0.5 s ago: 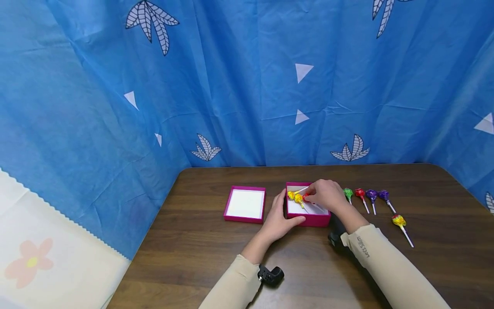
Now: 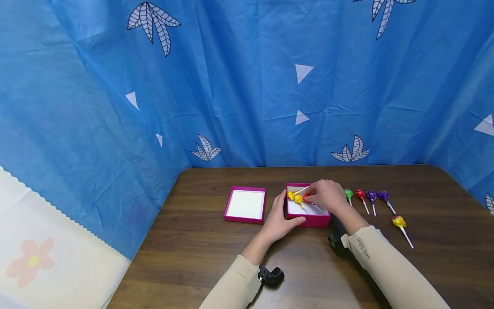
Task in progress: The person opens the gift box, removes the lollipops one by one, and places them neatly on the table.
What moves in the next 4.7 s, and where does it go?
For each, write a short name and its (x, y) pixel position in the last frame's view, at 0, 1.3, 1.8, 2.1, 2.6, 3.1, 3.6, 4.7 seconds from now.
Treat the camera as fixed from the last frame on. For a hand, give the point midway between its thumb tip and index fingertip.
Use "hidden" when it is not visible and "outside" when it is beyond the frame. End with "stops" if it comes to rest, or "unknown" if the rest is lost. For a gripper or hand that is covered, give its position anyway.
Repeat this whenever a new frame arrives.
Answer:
red lollipop: (307, 198) (320, 182) (348, 188) (364, 199) (384, 210) (389, 219) (386, 222) (385, 225)
right hand: (307, 198) (320, 177) (350, 184) (368, 195) (388, 207) (390, 215) (386, 221) (386, 221)

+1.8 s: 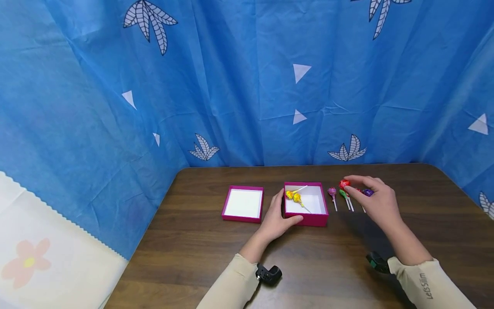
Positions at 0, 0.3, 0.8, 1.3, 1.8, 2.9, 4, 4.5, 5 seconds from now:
red lollipop: (346, 187) (361, 198) (381, 208) (385, 217) (382, 220) stops
right hand: (347, 183) (365, 194) (385, 205) (386, 214) (382, 219) (383, 219) (373, 198) (332, 184) (308, 189)

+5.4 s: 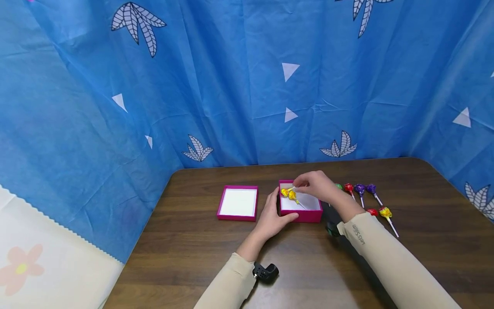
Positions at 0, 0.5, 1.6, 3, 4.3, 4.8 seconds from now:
yellow lollipop: (293, 197) (293, 197) (291, 199) (291, 187) (337, 194) (351, 204)
right hand: (295, 190) (293, 194) (290, 199) (292, 187) (338, 191) (353, 202)

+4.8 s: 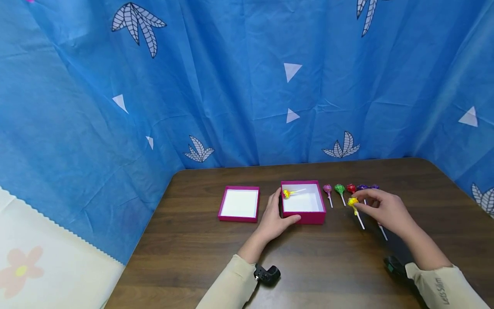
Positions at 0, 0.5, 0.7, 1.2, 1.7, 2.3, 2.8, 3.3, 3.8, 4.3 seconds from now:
yellow lollipop: (354, 206) (358, 214) stops
right hand: (357, 204) (359, 212) (359, 214) (360, 215) (359, 216) (361, 213) (362, 214) (361, 211) (355, 202) (317, 185)

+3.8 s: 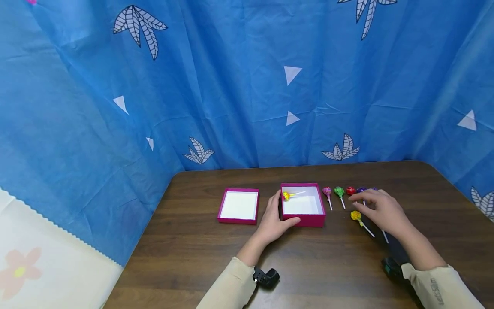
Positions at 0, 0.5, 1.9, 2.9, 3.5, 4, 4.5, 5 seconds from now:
right hand: (354, 205) (317, 187) (289, 195) (286, 198) (286, 200) (284, 200) (285, 198) (291, 189)

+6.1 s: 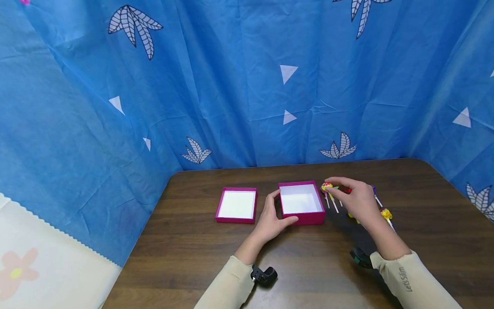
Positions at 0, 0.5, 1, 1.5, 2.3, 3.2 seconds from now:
yellow lollipop: (328, 190) (341, 203) (339, 213) (339, 215) (340, 212) hidden
right hand: (328, 185) (340, 198) (338, 209) stops

